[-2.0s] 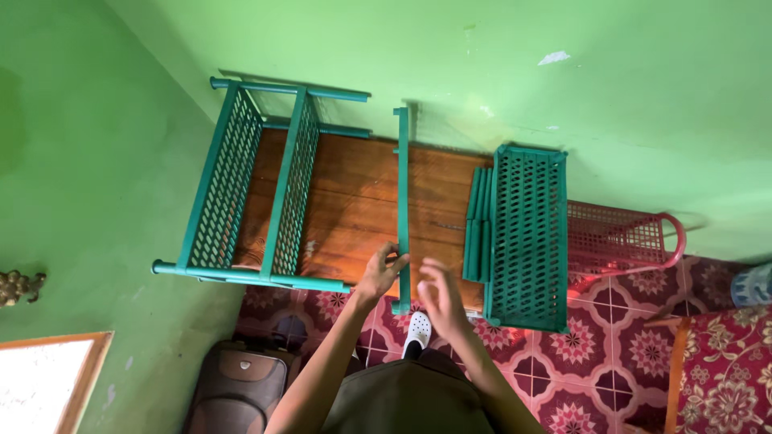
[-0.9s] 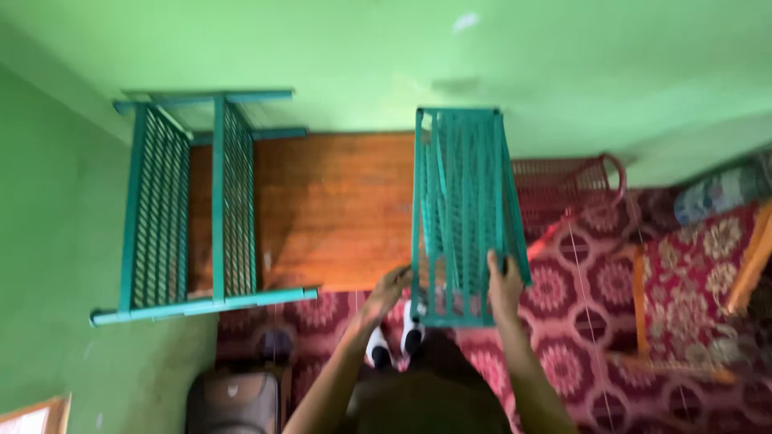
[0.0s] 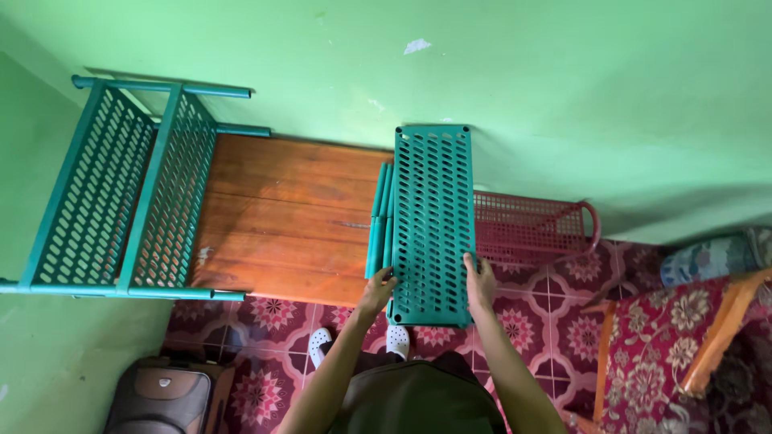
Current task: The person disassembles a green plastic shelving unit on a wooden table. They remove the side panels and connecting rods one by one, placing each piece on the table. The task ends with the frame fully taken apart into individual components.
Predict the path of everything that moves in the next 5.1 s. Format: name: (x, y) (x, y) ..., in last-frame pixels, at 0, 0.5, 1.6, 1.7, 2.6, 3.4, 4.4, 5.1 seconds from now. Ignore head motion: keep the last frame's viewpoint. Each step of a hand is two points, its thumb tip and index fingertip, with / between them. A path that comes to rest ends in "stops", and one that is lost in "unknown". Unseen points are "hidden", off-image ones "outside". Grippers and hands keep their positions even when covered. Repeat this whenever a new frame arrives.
green perforated shelf panel: (433, 224) (435, 222) (434, 204) stops
green plastic shelf frame: (127, 190) (127, 190) (127, 190) (127, 190) (125, 191) (133, 178) (114, 190) (123, 175)
green plastic rod: (171, 293) (171, 293) (171, 293) (171, 293) (180, 287) (206, 282) (219, 283) (274, 270)
left hand: (399, 273)/(394, 261) (406, 267)/(395, 256) (284, 282)/(280, 314) (253, 291)/(260, 303) (157, 301)/(138, 285) (147, 291)/(149, 267) (141, 312)/(130, 273) (248, 291)/(253, 282)
right hand: (466, 253)/(470, 260) (466, 255)/(480, 248) (333, 258)/(349, 271) (320, 260)/(324, 273) (171, 300)/(175, 287) (163, 288)/(172, 275) (187, 282)/(217, 273) (265, 256)/(270, 256)

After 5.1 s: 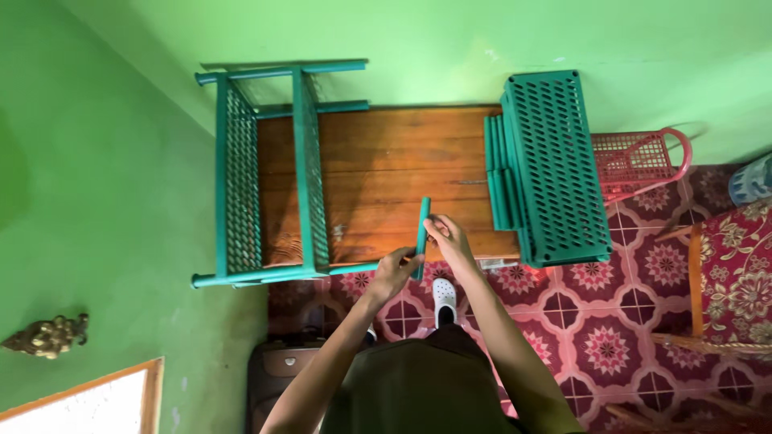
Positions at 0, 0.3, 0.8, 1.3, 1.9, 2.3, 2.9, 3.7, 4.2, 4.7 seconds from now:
green plastic shelf frame: (271, 175) (271, 175) (271, 175) (271, 175) (271, 175) (271, 175) (289, 168) (273, 178) (269, 125) (264, 89)
green plastic rod: (422, 237) (456, 219) (475, 197) (490, 189) stops
green plastic rod: (355, 268) (355, 268) (355, 268) (355, 268) (355, 268) (355, 268) (391, 256) (396, 234) (406, 174) (399, 112)
green plastic rod: (343, 106) (343, 106) (343, 106) (343, 106) (343, 106) (343, 106) (343, 106) (343, 106) (353, 138) (364, 170)
green plastic rod: (334, 66) (334, 66) (334, 66) (334, 66) (334, 66) (334, 66) (334, 66) (334, 66) (367, 106) (365, 104)
left hand: (422, 256)/(417, 249) (460, 230)/(451, 223) (484, 202)/(475, 202) (492, 199)/(493, 180) (438, 208)/(436, 222) (360, 242)/(351, 250) (347, 251)/(336, 250) (323, 260)/(301, 246) (332, 193)/(311, 178) (328, 126)/(305, 112)
right hand: (427, 222)/(425, 222) (459, 221)/(460, 213) (494, 215)/(492, 211) (493, 213)/(490, 208) (458, 202)/(466, 209) (391, 232)/(398, 234) (358, 274)/(355, 252) (344, 250)/(346, 239) (348, 187)/(344, 175) (337, 129)/(343, 116)

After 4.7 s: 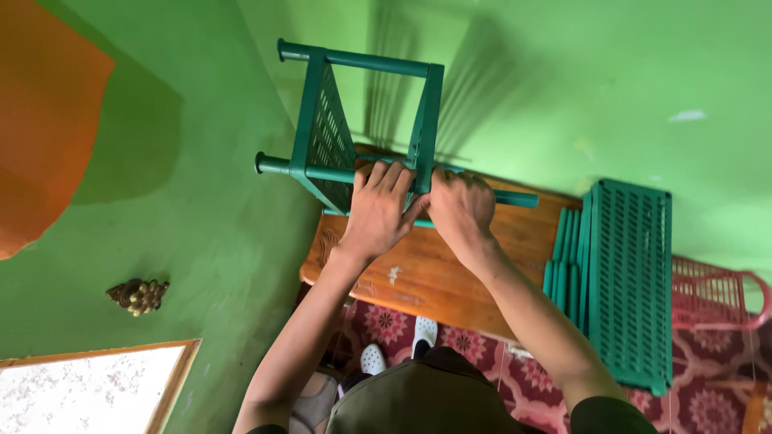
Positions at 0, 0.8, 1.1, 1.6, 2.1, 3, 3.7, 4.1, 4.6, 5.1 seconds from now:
green plastic shelf frame: (372, 133) (372, 115) (370, 130) stops
green plastic rod: (487, 195) (497, 167) (473, 159) (444, 244) (458, 298) (550, 269) (561, 238) (557, 233) stops
left hand: (428, 197)/(412, 178) (453, 153)/(407, 106) (441, 166)/(414, 130) (448, 267)/(452, 259) (455, 316)/(457, 310) (555, 291)/(546, 282) (588, 254)/(575, 245) (580, 257)/(578, 258) (537, 266)/(527, 268) (433, 255)/(426, 250)
right hand: (429, 196)/(440, 188) (449, 153)/(462, 156) (448, 151)/(459, 171) (444, 202)/(436, 211) (463, 289)/(468, 275) (571, 296)/(569, 284) (590, 271)/(588, 265) (595, 269)/(590, 271) (549, 274)/(545, 280) (477, 255)/(488, 263)

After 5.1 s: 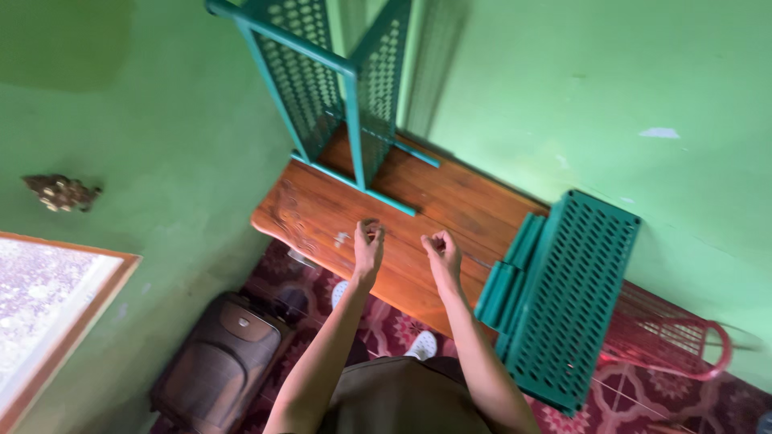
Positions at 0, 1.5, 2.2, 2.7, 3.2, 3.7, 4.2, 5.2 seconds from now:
green plastic shelf frame: (335, 84) (352, 123) (346, 201) (349, 197) (347, 175) (349, 171) (331, 161) (329, 169)
green plastic rod: (391, 201) (386, 254) (361, 346) (370, 321) (391, 290) (373, 278) (384, 277) (379, 273)
green plastic rod: (416, 154) (410, 203) (370, 306) (377, 311) (375, 299) (373, 288) (372, 277) (372, 277)
left hand: (381, 228)/(376, 223) (281, 166)/(290, 167) (282, 200)/(287, 186) (297, 183)/(298, 163) (304, 162)/(303, 142) (314, 170)/(289, 150) (341, 269)/(354, 237) (340, 272)/(342, 242)
right hand: (423, 236)/(433, 246) (371, 205)/(381, 198) (373, 239)/(387, 229) (381, 214)/(389, 200) (379, 181)/(387, 172) (374, 183)/(386, 173) (361, 261)/(359, 260) (363, 264)/(374, 272)

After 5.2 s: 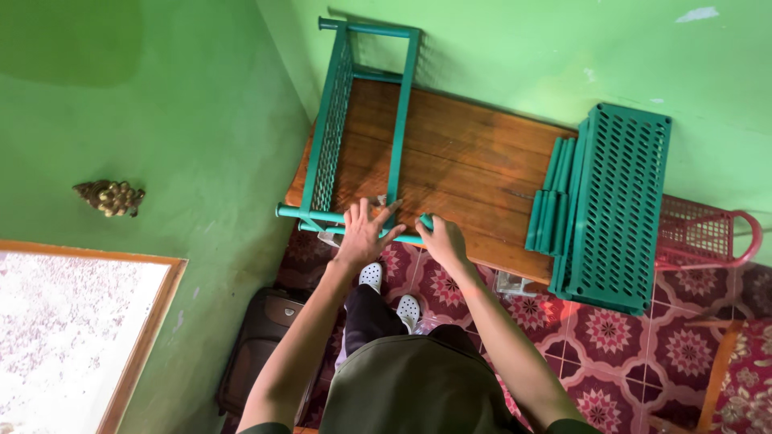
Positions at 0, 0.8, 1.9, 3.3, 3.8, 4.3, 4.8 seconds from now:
green plastic rod: (429, 225) (463, 193) (537, 153) (547, 155) stops
green plastic rod: (410, 239) (410, 239) (410, 239) (410, 239) (417, 226) (430, 240) (433, 229)
left hand: (402, 228)/(396, 199) (452, 220)/(451, 206) (550, 161)/(540, 155) (491, 183)/(486, 203) (405, 215)/(383, 209) (406, 219)/(397, 218) (395, 211)/(380, 204)
right hand: (416, 219)/(426, 225) (477, 171)/(469, 166) (552, 170)/(545, 167) (502, 178)/(516, 193) (426, 215)/(434, 223) (408, 247)/(414, 225) (399, 230)/(406, 218)

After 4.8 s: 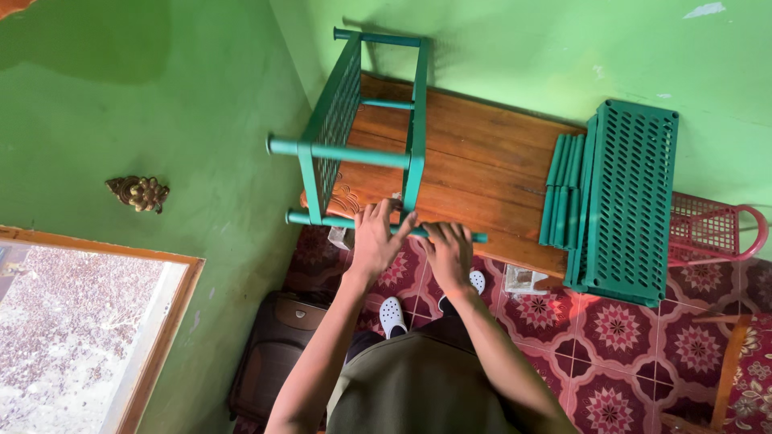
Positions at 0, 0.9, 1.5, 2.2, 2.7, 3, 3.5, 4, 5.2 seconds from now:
green plastic shelf frame: (372, 133) (372, 78) (389, 24) (384, 15) (382, 15) (361, 44) stops
green plastic rod: (450, 234) (495, 145) (528, 27) (532, 19) (509, 63) (469, 120) (477, 174) (544, 176) (569, 153)
left hand: (416, 216)/(399, 209) (435, 152)/(418, 121) (473, 27)/(449, 4) (481, 21)/(443, 5) (466, 41)/outside (448, 134)/(434, 104) (467, 202)/(466, 197) (535, 196)/(529, 190) (567, 166)/(564, 165)
right hand: (417, 235)/(424, 223) (444, 153)/(453, 130) (470, 41)/(485, 29) (479, 42)/(486, 24) (468, 65)/(487, 65) (469, 101)/(458, 106) (475, 173)/(478, 166) (539, 178)/(547, 170) (589, 175)/(581, 176)

